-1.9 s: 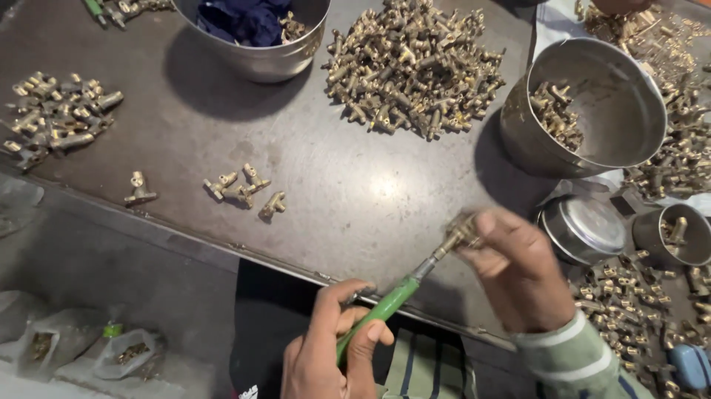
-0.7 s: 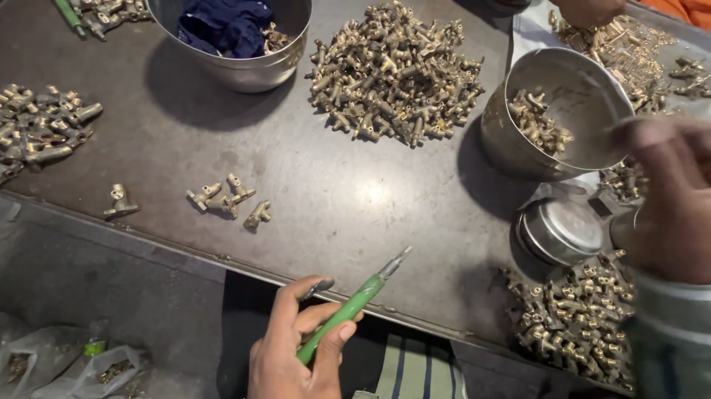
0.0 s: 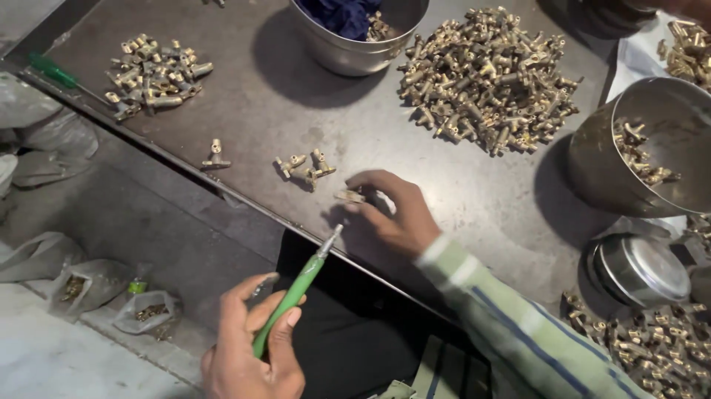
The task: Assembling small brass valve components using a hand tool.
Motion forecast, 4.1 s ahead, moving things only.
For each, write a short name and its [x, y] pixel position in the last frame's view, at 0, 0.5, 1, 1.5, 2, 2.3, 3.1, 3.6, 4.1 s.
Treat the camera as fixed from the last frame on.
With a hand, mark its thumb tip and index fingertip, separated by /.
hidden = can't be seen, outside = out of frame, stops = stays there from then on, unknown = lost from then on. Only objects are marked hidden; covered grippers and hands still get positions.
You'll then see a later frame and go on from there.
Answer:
green-handled hand tool: [298, 290] [407, 291] [330, 313] [401, 306] [504, 334] [517, 362] [522, 336] [422, 297] [443, 307]
small brass valve: [353, 197] [469, 251] [367, 276] [500, 241] hidden hidden hidden [526, 260] [554, 270]
left hand: [289, 311]/[264, 277] [391, 306]/[386, 254] [317, 327]/[304, 291] [383, 320]/[375, 274] [454, 342]/[409, 250] [427, 323]/[447, 257] [399, 303]/[446, 245] [394, 305]/[380, 275] [411, 308]/[408, 277]
right hand: [360, 209]/[353, 184] [457, 264]/[451, 242] [454, 251]/[440, 234] [508, 221]/[481, 209] [497, 300]/[469, 283] [504, 328]/[479, 299] [517, 300]/[479, 281] [531, 255]/[497, 238] [549, 272]/[513, 237]

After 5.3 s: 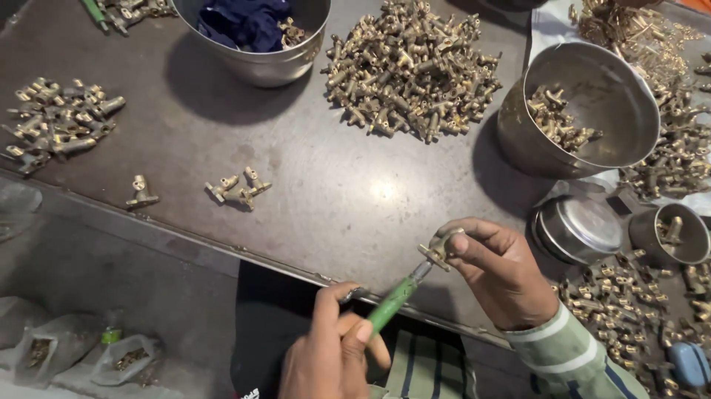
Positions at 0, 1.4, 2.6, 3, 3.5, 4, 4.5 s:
green-handled hand tool: [389, 307] [359, 293] [333, 273] [309, 330] [323, 314] [411, 314] [463, 340]
small brass valve: [256, 183] [256, 183] [371, 226] [350, 263] [347, 259] hidden hidden
left hand: [366, 318]/[359, 295] [350, 308]/[328, 273] [321, 305]/[312, 272] [317, 338]/[290, 308] [313, 325]/[289, 292] [393, 324]/[347, 261] [335, 318]/[384, 252]
right hand: [462, 241]/[445, 230] outside [385, 247]/[380, 242] [371, 285]/[364, 266] [355, 257]/[340, 251] [418, 286]/[393, 268] [441, 312]/[417, 286]

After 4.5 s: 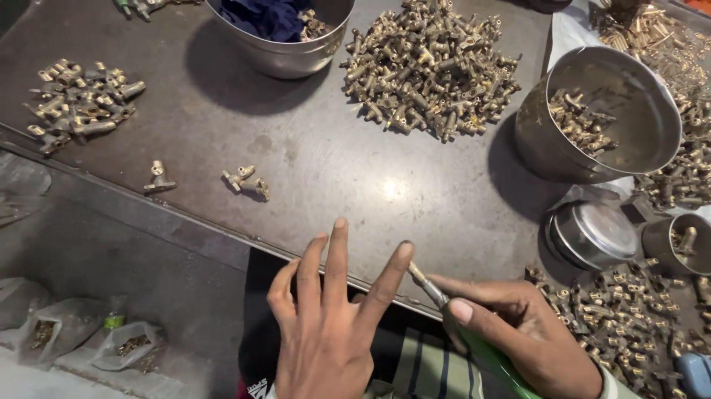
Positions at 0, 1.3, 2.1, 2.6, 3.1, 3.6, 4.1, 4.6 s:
green-handled hand tool: [475, 338] [375, 295] [385, 305] [382, 298] [377, 298] [368, 303] [354, 287] [245, 315]
small brass valve: hidden [448, 243] [443, 249] [435, 242] [447, 242] [435, 251] [661, 134] hidden
left hand: [348, 310]/[402, 244] [348, 301]/[341, 275] [353, 320]/[340, 287] [362, 310]/[354, 292] [370, 305]/[350, 268] [360, 299]/[339, 264] [347, 303]/[326, 252] [244, 326]/[206, 299]
right hand: [455, 309]/[430, 283] [471, 243]/[438, 214] [458, 253]/[444, 237] [456, 237]/[442, 228] [466, 238]/[439, 225] [451, 254]/[439, 241] [649, 149]/[641, 140] [268, 191]/[271, 172]

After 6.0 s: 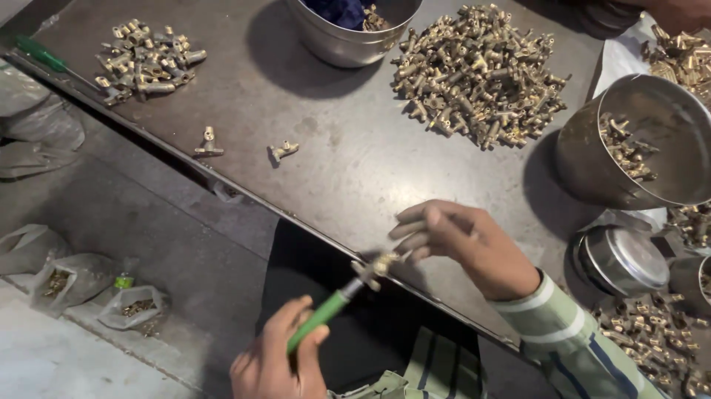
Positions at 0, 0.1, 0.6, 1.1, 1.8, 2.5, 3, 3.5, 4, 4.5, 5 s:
green-handled hand tool: [322, 314] [312, 307] [390, 299] [504, 332] [502, 337] [456, 291] [424, 270] [420, 275] [415, 278] [420, 288] [414, 290]
small brass valve: [375, 268] [355, 262] [487, 232] hidden hidden hidden [490, 230] [464, 256] [471, 255] [470, 241] [495, 227]
left hand: [323, 324]/[300, 303] [312, 313]/[297, 287] [374, 306]/[365, 260] [411, 322]/[390, 240] [375, 294]/[447, 238] [434, 306]/[399, 236] [393, 282]/[382, 261] [376, 297]/[396, 278] [375, 278]/[387, 261] [393, 308]/[380, 279] [400, 302]/[390, 266]
right hand: [424, 226]/[397, 229] [433, 208]/[408, 216] [499, 214]/[469, 201] [483, 288]/[460, 267] [481, 300]/[460, 273] [459, 247]/[439, 241] [529, 220]/[500, 212] [490, 242]/[475, 230] [489, 250]/[473, 242] [498, 237]/[482, 227] [536, 219]/[514, 212]

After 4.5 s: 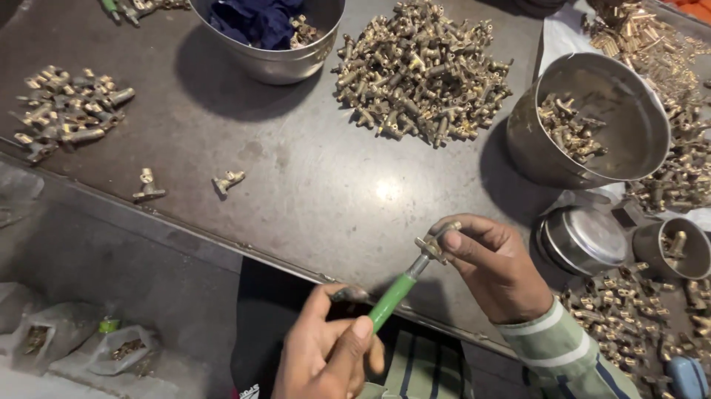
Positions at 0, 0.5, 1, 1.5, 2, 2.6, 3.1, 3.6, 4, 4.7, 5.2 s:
green-handled hand tool: [389, 301] [377, 310] [364, 303] [372, 304] [293, 310] [205, 325] [333, 307] [285, 331] [356, 314] [463, 341] [479, 353]
small brass valve: [437, 243] [456, 227] [429, 259] [646, 143] hidden hidden hidden hidden hidden hidden hidden
small brass valve: [228, 182] [228, 182] [228, 182] [228, 182] [228, 182] [265, 193] [384, 251] [316, 284] [403, 247] hidden hidden
left hand: [363, 327]/[349, 297] [364, 325]/[351, 288] [342, 312]/[342, 296] [360, 319]/[344, 271] [295, 326]/[266, 280] [200, 341]/[162, 320] [319, 322]/[317, 280] [280, 342]/[265, 319] [333, 322]/[323, 292] [386, 339]/[357, 240] [327, 325]/[371, 256]
right hand: [457, 239]/[441, 231] [488, 219]/[467, 213] [440, 259]/[425, 254] [669, 179]/[688, 132] [367, 221]/[364, 211] [274, 201]/[268, 186] [399, 250]/[387, 239] [405, 232]/[399, 235] [412, 230]/[394, 221] [443, 305]/[421, 280] [454, 316]/[425, 286]

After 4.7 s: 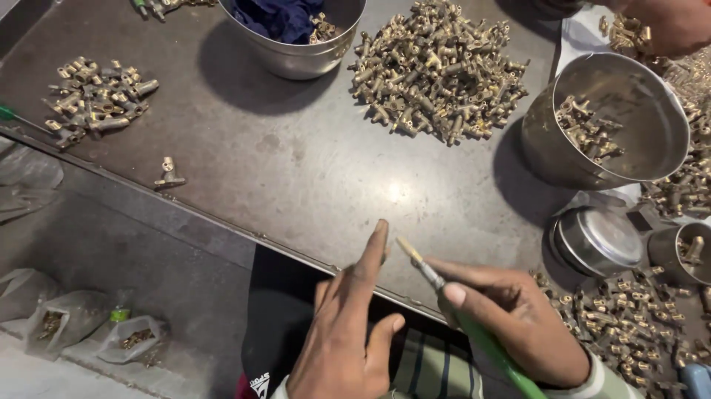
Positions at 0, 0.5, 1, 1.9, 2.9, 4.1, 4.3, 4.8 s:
green-handled hand tool: [472, 329] [489, 341] [484, 344] [470, 321] [400, 275] [388, 302] [401, 306] [385, 296]
left hand: [397, 323]/[371, 224] [338, 307]/[385, 239] [353, 319]/[408, 274] [356, 298]/[384, 234] [374, 297]/[374, 270] [375, 307]/[368, 268] [383, 317]/[378, 290] [378, 307]/[368, 267]
right hand: [454, 293]/[431, 269] [464, 303]/[435, 275] [467, 312]/[434, 293] [459, 281]/[423, 271] [482, 226]/[452, 210] [469, 242]/[454, 230] [472, 240]/[458, 229] [471, 238]/[450, 224]

